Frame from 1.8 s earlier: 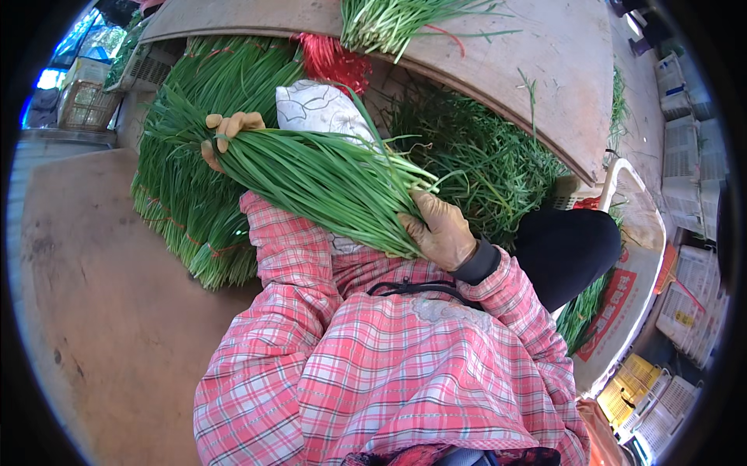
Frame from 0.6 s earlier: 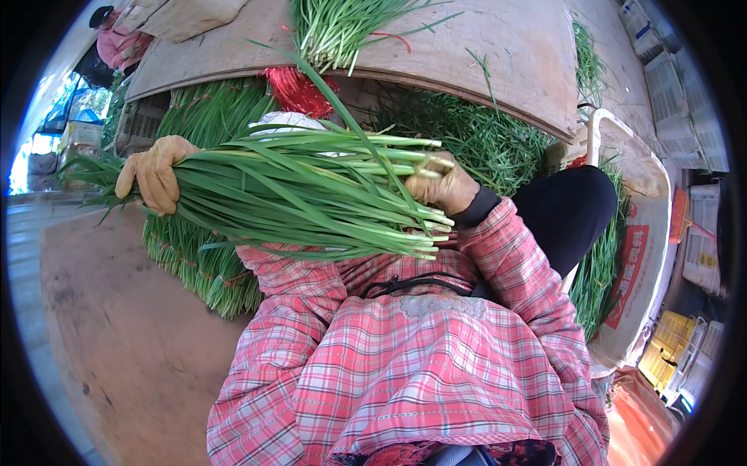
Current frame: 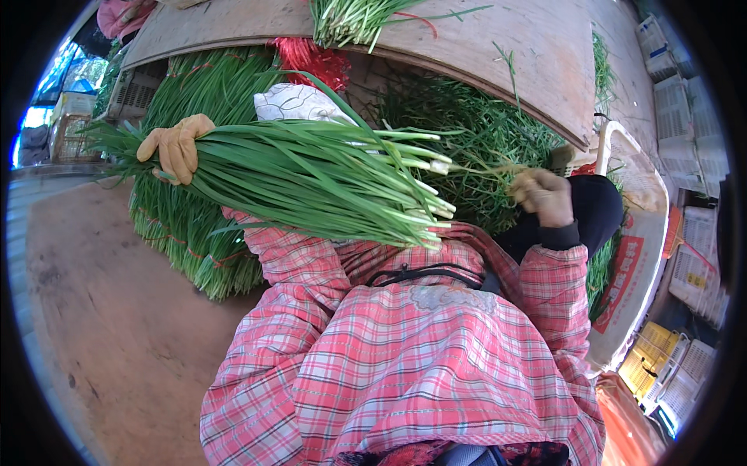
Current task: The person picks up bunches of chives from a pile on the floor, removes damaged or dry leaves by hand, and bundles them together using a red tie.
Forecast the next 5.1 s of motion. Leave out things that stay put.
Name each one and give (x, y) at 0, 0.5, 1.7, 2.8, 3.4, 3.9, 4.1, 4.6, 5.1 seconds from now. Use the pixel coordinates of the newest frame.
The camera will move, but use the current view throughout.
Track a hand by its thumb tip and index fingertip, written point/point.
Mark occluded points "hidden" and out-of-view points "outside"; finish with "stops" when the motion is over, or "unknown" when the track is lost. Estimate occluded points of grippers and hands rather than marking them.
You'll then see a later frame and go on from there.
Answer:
bunch of green chives: (298, 178) (282, 191) (293, 209) (288, 219) (300, 165) (299, 170) (301, 172) (297, 171) (306, 177)
left hand: (155, 174)/(159, 162) (124, 205)/(113, 203) (123, 223)/(103, 219) (118, 226)/(95, 225) (183, 169)/(183, 157) (184, 165)/(182, 144) (185, 163)/(184, 143) (187, 159)/(184, 137) (197, 172)/(194, 153)
right hand: (520, 178)/(515, 181) (474, 157)/(481, 159) (421, 183)/(413, 187) (469, 164)/(465, 149) (482, 183)/(483, 175) (393, 162)/(399, 153) (417, 161)/(426, 158) (389, 143)/(398, 140) (428, 153)/(421, 149)

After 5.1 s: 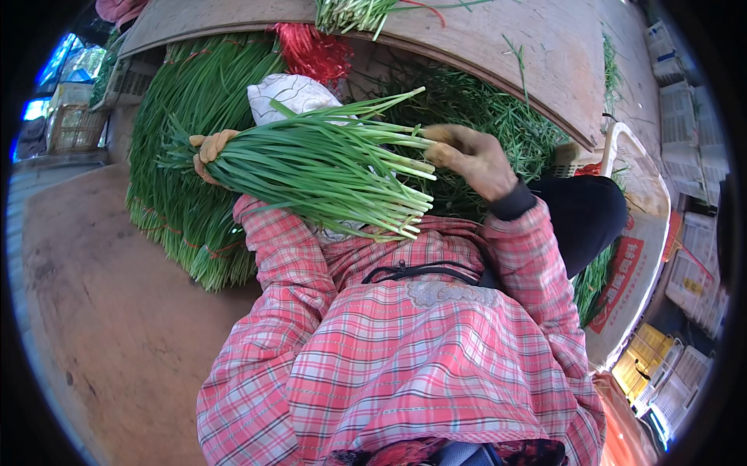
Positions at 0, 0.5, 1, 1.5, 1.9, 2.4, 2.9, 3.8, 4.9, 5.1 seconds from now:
bunch of green chives: (306, 165) (303, 166) (294, 173) (261, 189) (244, 188) (244, 206) (250, 208) (255, 225) (250, 223) (263, 218)
left hand: (193, 159)/(191, 139) (191, 159)/(187, 138) (183, 167)/(178, 145) (142, 212)/(132, 196) (125, 195)/(127, 189) (130, 214)/(116, 212) (123, 219)/(115, 219) (140, 264)/(113, 259) (120, 271)/(95, 267) (130, 268)/(101, 259)
right hand: (435, 147)/(428, 142) (500, 128)/(495, 125) (396, 182)/(401, 171) (502, 166)/(506, 159) (380, 222)/(372, 187) (390, 220)/(390, 200) (399, 199)/(395, 187) (499, 177)/(495, 176) (375, 214)/(363, 201) (381, 205)/(385, 204)

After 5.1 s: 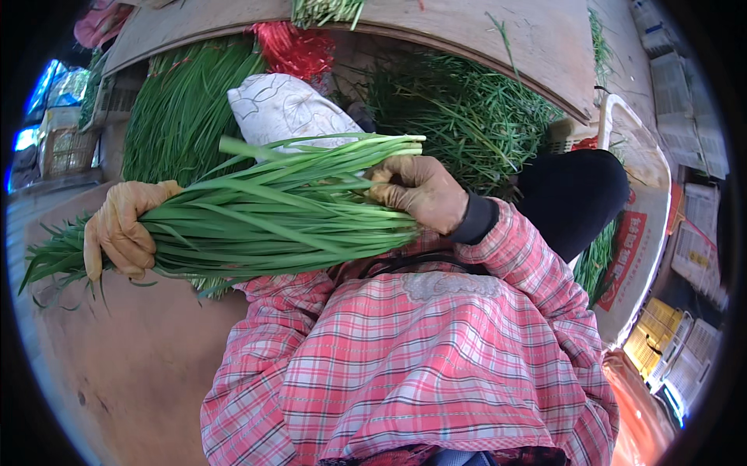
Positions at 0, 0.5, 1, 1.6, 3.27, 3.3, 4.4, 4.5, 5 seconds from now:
bunch of green chives: (251, 219) (256, 193) (247, 202) (253, 184) (269, 156) (269, 156) (281, 123) stops
left hand: (126, 283)/(97, 277) (125, 215)/(124, 210) (123, 236)/(127, 221) (132, 200)/(122, 180) (162, 120)/(167, 105) (164, 120)/(169, 105) (172, 125)/(179, 122) (172, 128)/(178, 124) (170, 124)/(173, 123)
right hand: (373, 195)/(377, 194) (518, 133)/(510, 139) (485, 137)/(487, 125) (452, 100)/(457, 96) (380, 162)/(361, 150) (381, 164)/(365, 152) (486, 148)/(482, 121) (432, 160)/(430, 108) (380, 147)/(376, 135)

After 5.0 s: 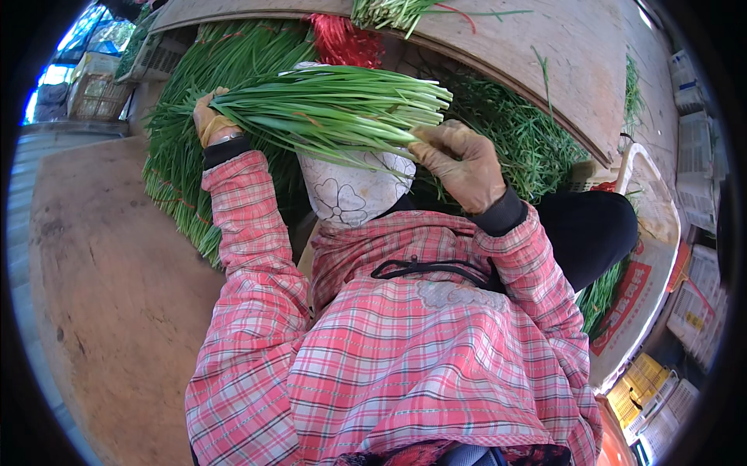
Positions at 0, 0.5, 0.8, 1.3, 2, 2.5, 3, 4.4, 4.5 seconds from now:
left hand: (214, 91)/(217, 91) (213, 92)/(218, 93) (213, 91)/(219, 89) (210, 91)/(215, 89) (219, 98)/(228, 98) (225, 111)/(232, 110) (219, 106)/(226, 104) stops
right hand: (416, 153)/(414, 141) (499, 165)/(508, 148) (426, 142)/(426, 137) (423, 146)/(412, 131) (386, 175)/(392, 146) (499, 188)/(505, 177) (372, 133)/(350, 111) (396, 129)/(396, 121) (396, 128)/(396, 120)

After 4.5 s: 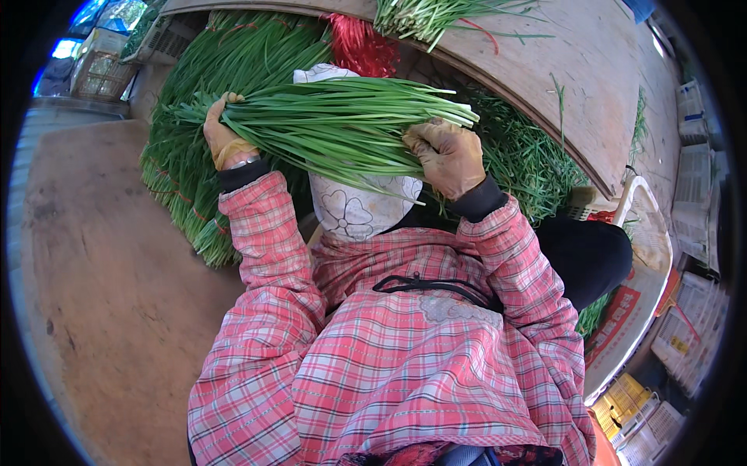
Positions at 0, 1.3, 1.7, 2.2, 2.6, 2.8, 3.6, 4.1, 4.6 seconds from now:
bunch of green chives: (333, 126) (334, 119) (335, 122) (330, 123) (335, 120) (338, 129) (342, 122) (353, 135) (361, 133)
left hand: (224, 100)/(227, 97) (223, 102)/(230, 101) (224, 110)/(232, 107) (224, 100)/(235, 96) (227, 102)/(241, 96) (237, 99)/(249, 95) (227, 104)/(240, 95) (244, 102)/(252, 95) (254, 93)/(260, 86)
right hand: (410, 143)/(410, 135) (434, 125)/(447, 134) (522, 166)/(528, 165) (492, 95)/(498, 88) (428, 136)/(418, 123) (453, 161)/(452, 154) (419, 139)/(422, 139) (456, 158)/(459, 156) (560, 205)/(563, 198)

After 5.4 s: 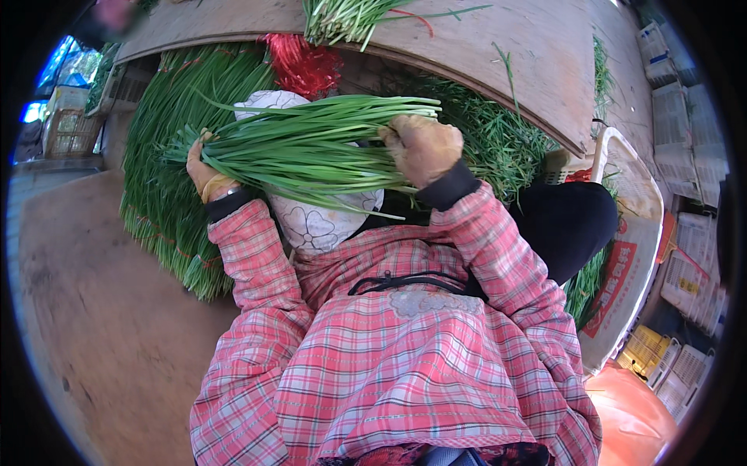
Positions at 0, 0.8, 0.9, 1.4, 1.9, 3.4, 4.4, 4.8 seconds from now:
bunch of green chives: (306, 144) (307, 152) (309, 152) (313, 157) (310, 158) (249, 154) (514, 92) (471, 78)
left hand: (198, 142)/(205, 131) (200, 138)/(204, 129) (202, 135)/(206, 127) (204, 133)/(208, 122) (202, 132)/(205, 121) (194, 103)/(209, 64) (436, 86)/(479, 118) (452, 131)/(467, 136)
right hand: (382, 138)/(398, 132) (415, 139)/(420, 118) (418, 151)/(425, 136) (511, 165)/(516, 166) (484, 169)/(486, 166) (493, 30)/(492, 32) (563, 38)/(521, 9) (524, 123)/(496, 120)

